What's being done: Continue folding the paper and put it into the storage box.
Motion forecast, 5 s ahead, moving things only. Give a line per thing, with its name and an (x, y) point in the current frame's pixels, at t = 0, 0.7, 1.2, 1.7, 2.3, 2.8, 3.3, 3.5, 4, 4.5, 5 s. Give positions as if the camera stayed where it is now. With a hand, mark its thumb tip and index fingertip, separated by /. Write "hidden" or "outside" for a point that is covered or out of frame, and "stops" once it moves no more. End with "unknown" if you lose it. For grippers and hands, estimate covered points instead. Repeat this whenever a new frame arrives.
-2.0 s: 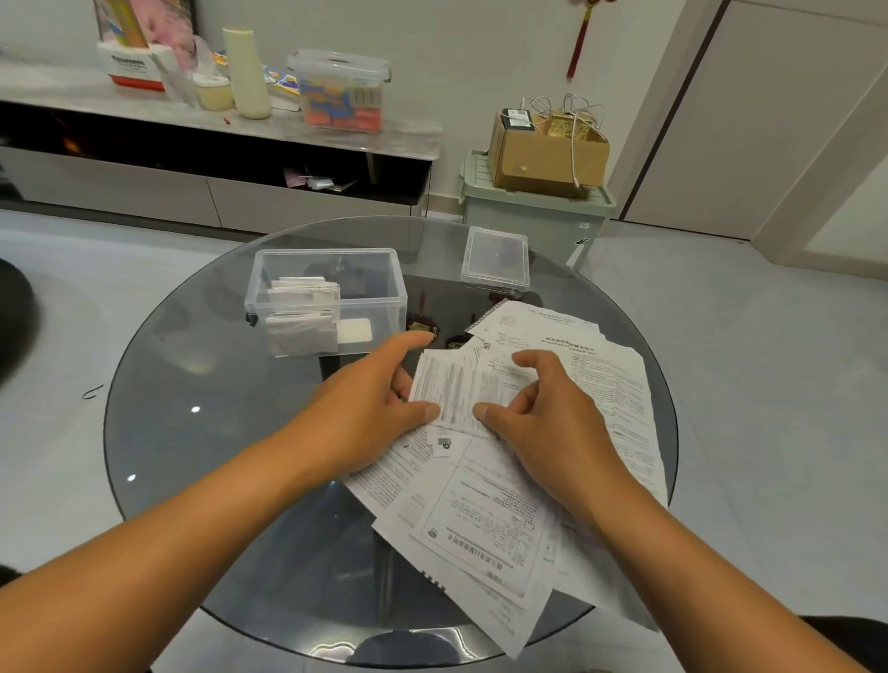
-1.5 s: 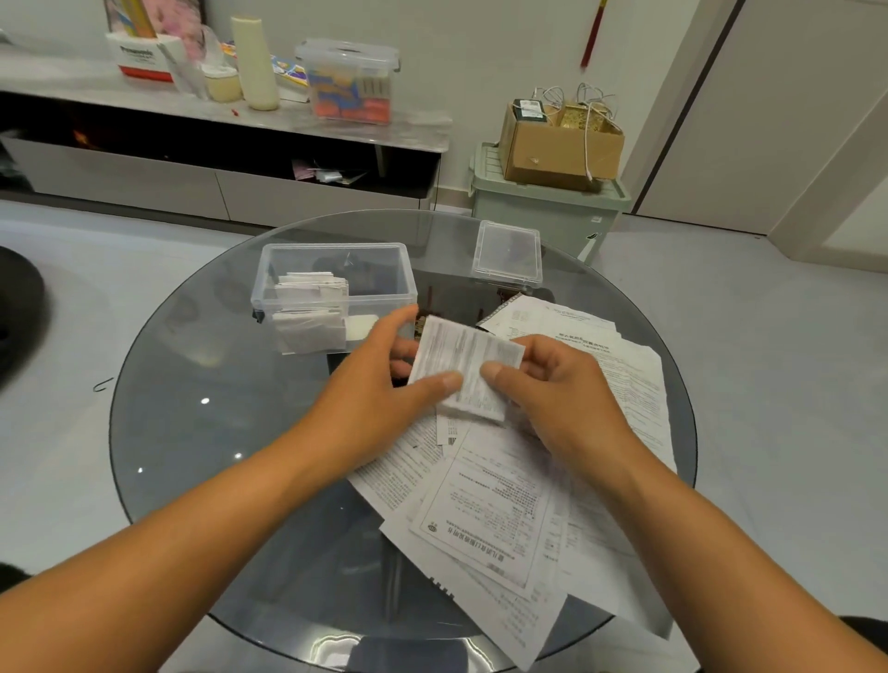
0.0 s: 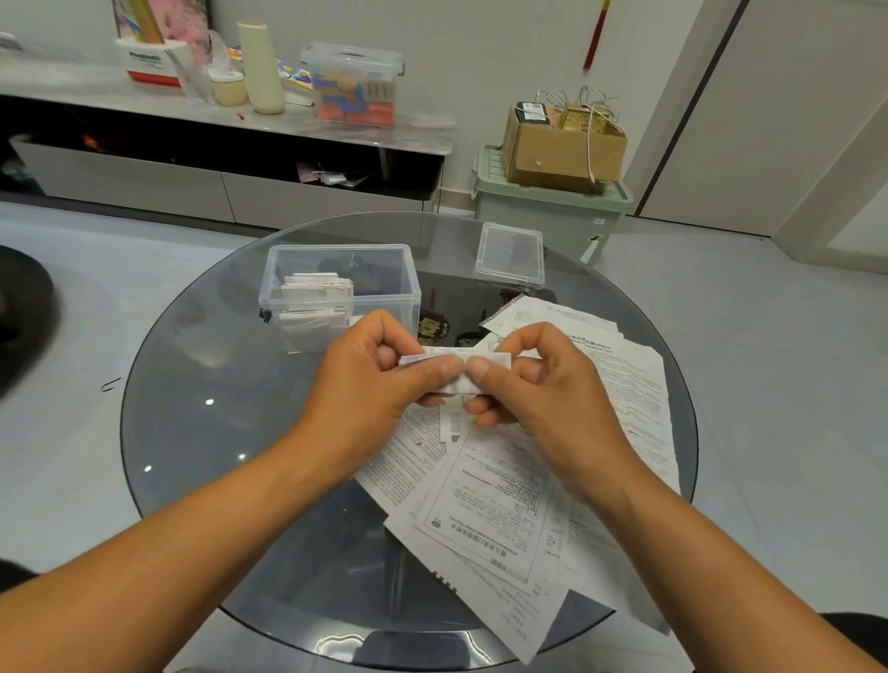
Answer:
printed leaflet with table: (457, 370) (463, 375) (404, 373) (319, 333) (323, 315) stops
small leaflet with printed border: (488, 500) (488, 500) (488, 500) (488, 500) (488, 500) (506, 491) (505, 481) (513, 453) (487, 446) (483, 436) (472, 419)
clear plastic storage box: (341, 294) (341, 294) (341, 294) (329, 271) (323, 264) stops
left hand: (452, 367)/(418, 355) (454, 370)/(467, 406) (390, 360)/(368, 398) (298, 317)/(284, 333) (395, 348)/(385, 305) (489, 551)/(510, 442) (484, 586)/(519, 439) (491, 538)/(520, 411) (488, 476)/(471, 470) (461, 437)/(456, 403) (475, 446)/(467, 428)
right hand: (477, 361)/(488, 355) (468, 372)/(457, 365) (520, 336)/(494, 345) (480, 398)/(477, 385) (507, 411)/(497, 385) (526, 399)/(515, 382) (542, 428)/(528, 380) (542, 410)/(528, 375) (541, 513)/(511, 428) (513, 427)/(527, 393) (494, 415)/(498, 421)

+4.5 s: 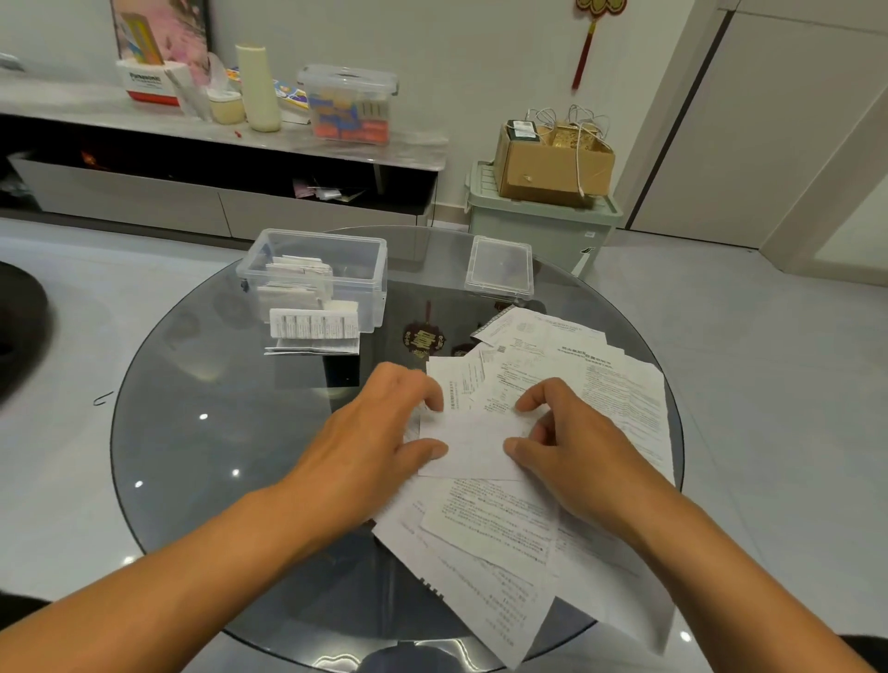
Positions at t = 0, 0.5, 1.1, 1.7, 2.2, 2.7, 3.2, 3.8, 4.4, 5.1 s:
small leaflet with printed border: (469, 444) (458, 427) (449, 396) (440, 414) (328, 384) (318, 382) stops
large printed sheet: (562, 479) (562, 479) (562, 479) (562, 479) (562, 479) (545, 453) (537, 451) (542, 436) (525, 405) (532, 411)
left hand: (450, 446)/(444, 413) (463, 455)/(456, 437) (444, 402)/(448, 403) (444, 412)/(449, 425) (327, 365)/(300, 347) (425, 434)/(479, 397) (479, 482)/(501, 421) (507, 476)/(494, 398) (493, 503)/(500, 393) (479, 499)/(508, 382)
right hand: (501, 436)/(514, 402) (481, 424)/(486, 430) (475, 388)/(493, 342) (451, 394)/(455, 399) (547, 381)/(529, 371) (576, 387)/(574, 365) (589, 367)/(596, 349) (606, 388)/(605, 373) (612, 392)/(582, 359) (568, 402)/(546, 394)

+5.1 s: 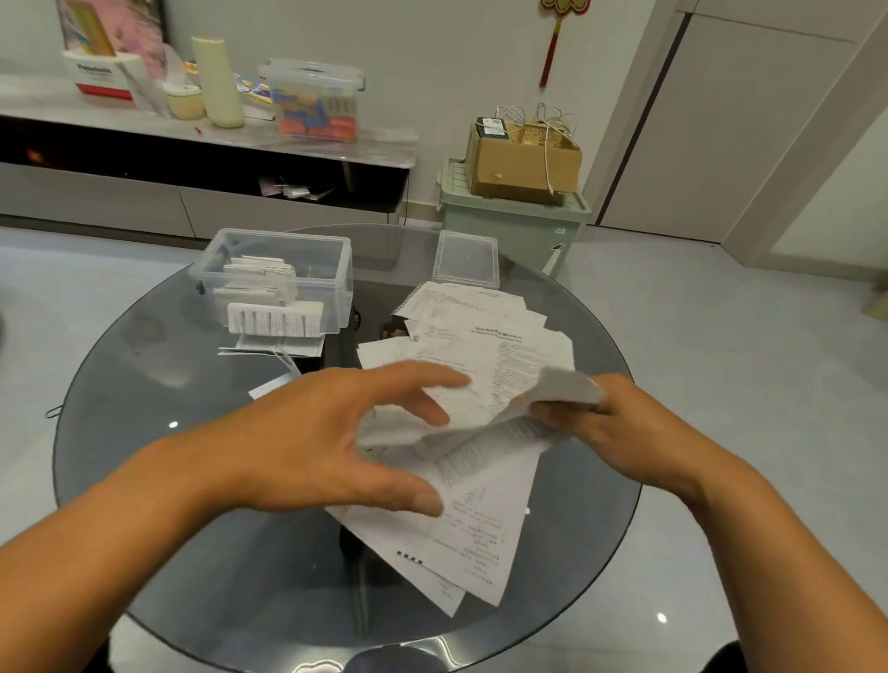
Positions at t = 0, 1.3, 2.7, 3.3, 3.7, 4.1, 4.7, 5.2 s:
large printed sheet: (486, 409) (454, 387) (498, 406) (472, 468) (456, 408) (463, 440) (474, 448) (447, 444)
left hand: (439, 499)/(468, 380) (396, 379)/(418, 378) (472, 446)/(452, 428) (438, 440)/(447, 439) (452, 444)/(443, 380) (444, 478)/(461, 363) (449, 460)/(437, 455) (448, 462)/(452, 429)
right hand: (531, 398)/(511, 390) (476, 433)/(461, 394) (532, 348)/(531, 320) (466, 452)/(457, 393) (480, 405)/(468, 430) (465, 443)/(454, 475) (509, 422)/(499, 382) (444, 437)/(485, 419)

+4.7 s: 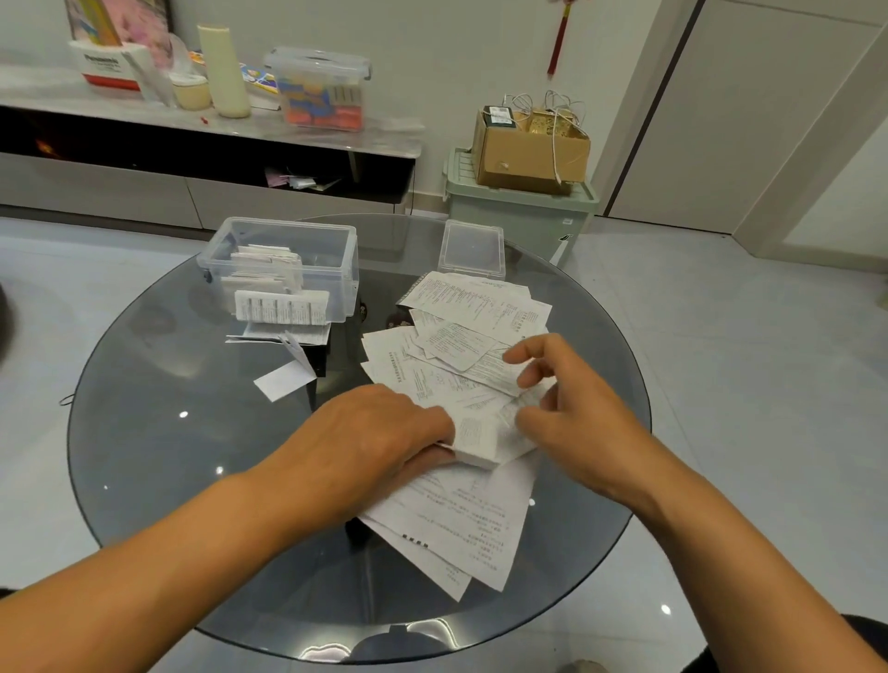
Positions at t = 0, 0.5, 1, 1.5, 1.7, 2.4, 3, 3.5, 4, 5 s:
large printed sheet: (479, 433) (451, 430) (452, 421) (427, 398) (345, 350) (300, 363) (260, 374) stops
small leaflet with dark header: (475, 307) (475, 307) (475, 307) (475, 307) (475, 307) (475, 307) (463, 298) (447, 375) (431, 409) (427, 431)
left hand: (453, 445)/(441, 441) (453, 448)/(457, 417) (446, 421)/(436, 387) (409, 381)/(417, 395) (334, 332)/(344, 309) (325, 379)/(338, 353) (436, 419)/(432, 353) (429, 430)/(437, 353) (422, 458)/(427, 420) (434, 455)/(436, 403)
right hand: (514, 410)/(504, 369) (449, 423)/(490, 406) (456, 404)/(480, 392) (466, 360)/(461, 359) (452, 375)/(443, 376) (461, 362)/(481, 323) (518, 326)/(508, 323) (461, 424)/(468, 437) (458, 433)/(454, 419) (462, 447)/(440, 397)

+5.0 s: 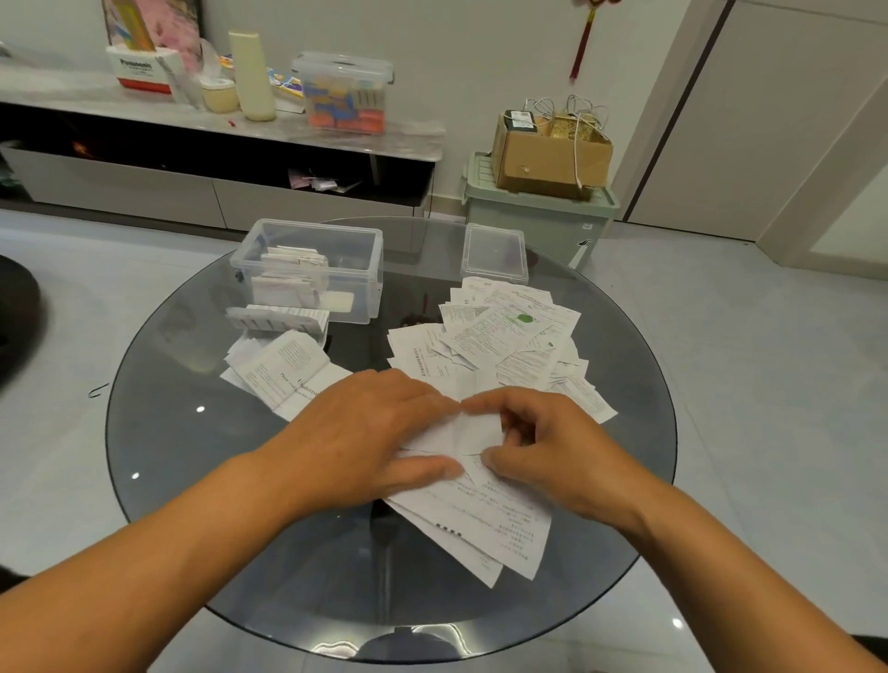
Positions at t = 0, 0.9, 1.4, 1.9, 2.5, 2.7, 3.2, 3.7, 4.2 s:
small leaflet with dark header: (458, 434) (453, 423) (452, 416) (431, 396) (311, 376) (299, 357) (315, 372) stops
small leaflet with green dot: (497, 334) (497, 334) (497, 334) (497, 334) (497, 334) (497, 334) (497, 334) (482, 323) (494, 382)
left hand: (459, 458)/(460, 407) (443, 429)/(452, 398) (447, 425)/(444, 413) (422, 348)/(458, 377) (313, 361)/(311, 376) (306, 372)/(313, 336) (402, 403)/(413, 363) (493, 466)/(479, 381) (505, 441)/(476, 358)
right hand: (486, 451)/(464, 401) (475, 417)/(485, 395) (462, 410)/(483, 405) (453, 401)/(433, 369) (399, 479)/(406, 403) (421, 459)/(429, 388) (472, 362)/(492, 328) (487, 350)/(494, 354) (515, 434)/(531, 423)

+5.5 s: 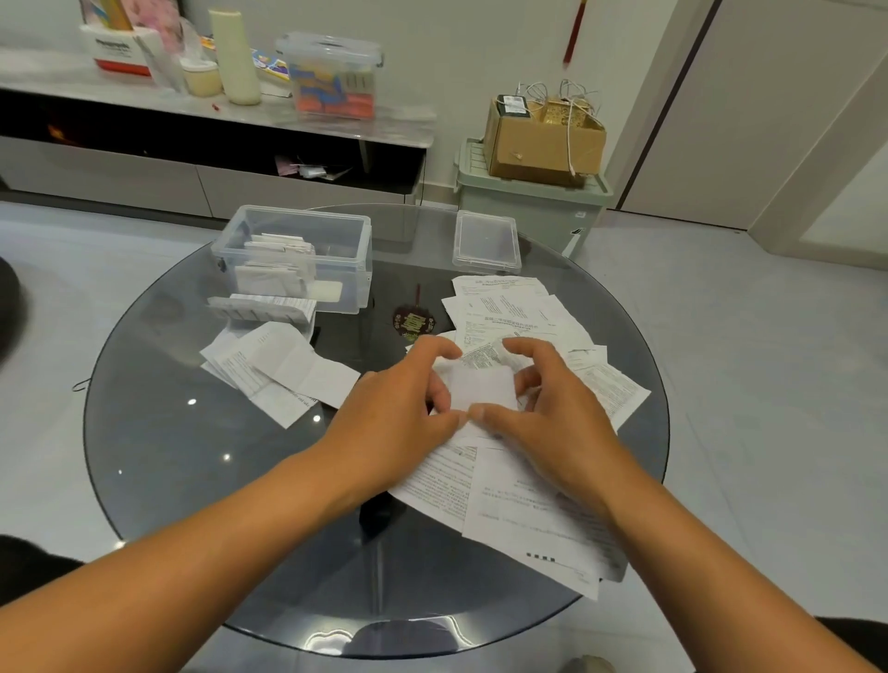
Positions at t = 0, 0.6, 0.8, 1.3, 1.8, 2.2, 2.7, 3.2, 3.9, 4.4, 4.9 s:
small leaflet with green dot: (481, 389) (474, 406) (474, 410) (477, 384) (448, 375) (382, 370) (315, 366) (381, 375) (397, 365) (388, 373) (379, 372)
left hand: (472, 411)/(464, 358) (491, 436)/(477, 379) (488, 427)/(477, 393) (478, 401)/(473, 349) (445, 351)/(472, 372) (391, 335)/(382, 332) (333, 378)/(314, 349) (382, 367)/(380, 363) (383, 360)/(383, 341) (383, 356)/(395, 338) (391, 374)/(376, 345)
right hand: (471, 404)/(498, 342) (493, 396)/(487, 364) (501, 430)/(480, 400) (481, 395)/(496, 375) (476, 388)/(451, 375) (483, 366)/(484, 329) (453, 367)/(445, 388) (405, 376)/(417, 385) (427, 351)/(427, 371) (406, 365)/(403, 367) (409, 360)/(405, 365)

